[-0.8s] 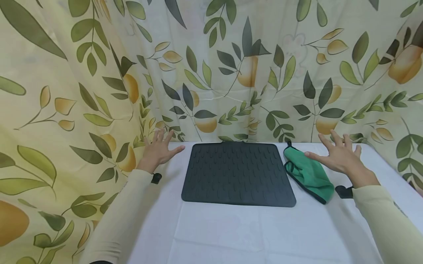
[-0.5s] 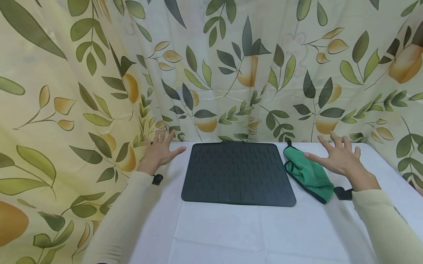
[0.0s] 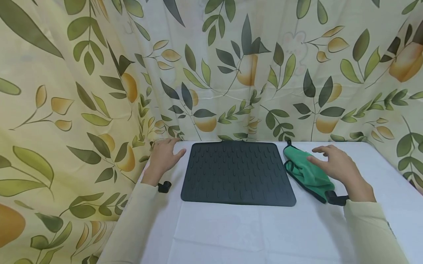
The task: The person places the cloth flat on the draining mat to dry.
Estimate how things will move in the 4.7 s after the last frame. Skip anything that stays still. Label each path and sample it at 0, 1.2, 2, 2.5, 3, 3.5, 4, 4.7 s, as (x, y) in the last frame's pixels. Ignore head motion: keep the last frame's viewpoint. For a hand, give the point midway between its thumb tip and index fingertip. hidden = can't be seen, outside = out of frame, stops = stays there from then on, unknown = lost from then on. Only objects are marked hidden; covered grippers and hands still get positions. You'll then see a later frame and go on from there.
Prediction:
green cloth with black trim: (308, 172) (306, 169) (305, 169) (306, 169) (307, 163) (295, 154) (279, 153) (253, 156)
left hand: (191, 144) (195, 163) stops
right hand: (317, 154) (307, 166) (312, 175) (316, 168) (319, 154) (309, 146) (293, 144) (267, 150)

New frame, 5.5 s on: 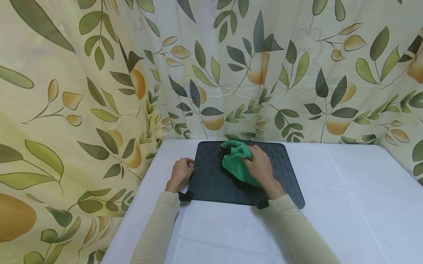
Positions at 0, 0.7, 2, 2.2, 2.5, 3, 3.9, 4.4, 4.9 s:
green cloth with black trim: (239, 161) (241, 169) (245, 170) (245, 171) (245, 171) (245, 170) (243, 163) (243, 169) (243, 169)
left hand: (201, 165) (201, 165) (223, 167) (225, 170) (224, 172) (224, 172) (211, 171) (217, 168) (217, 169)
right hand: (248, 152) (243, 168) (275, 170) (276, 177) (277, 178) (277, 177) (287, 174) (284, 174) (288, 174)

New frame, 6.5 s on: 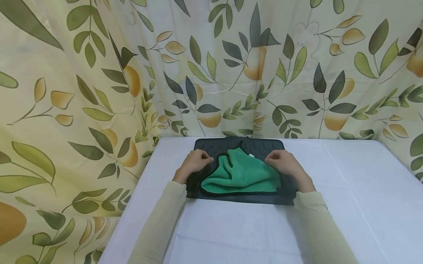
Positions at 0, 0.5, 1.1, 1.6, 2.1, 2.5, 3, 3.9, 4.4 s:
green cloth with black trim: (240, 175) (240, 173) (239, 173) (240, 172) (241, 168) (241, 165) stops
left hand: (219, 160) (224, 160) (225, 159) (224, 157) (217, 149) (213, 144) (214, 138) (215, 138) (213, 142)
right hand: (274, 160) (259, 153) (257, 156) (262, 153) (278, 148) (282, 149) (281, 147) (280, 150) (281, 153)

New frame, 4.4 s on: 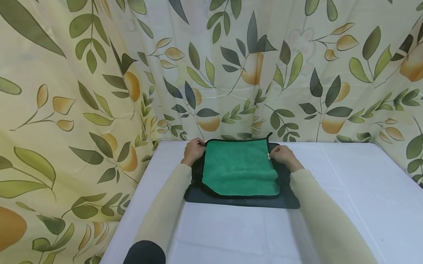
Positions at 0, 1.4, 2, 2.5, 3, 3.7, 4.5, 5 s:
left hand: (212, 146) (213, 187) (211, 183) (209, 180) (208, 180) (208, 185) (213, 177) (211, 179)
right hand: (279, 156) (282, 194) (284, 186) (285, 186) (282, 188) (281, 190) (279, 184) (281, 185)

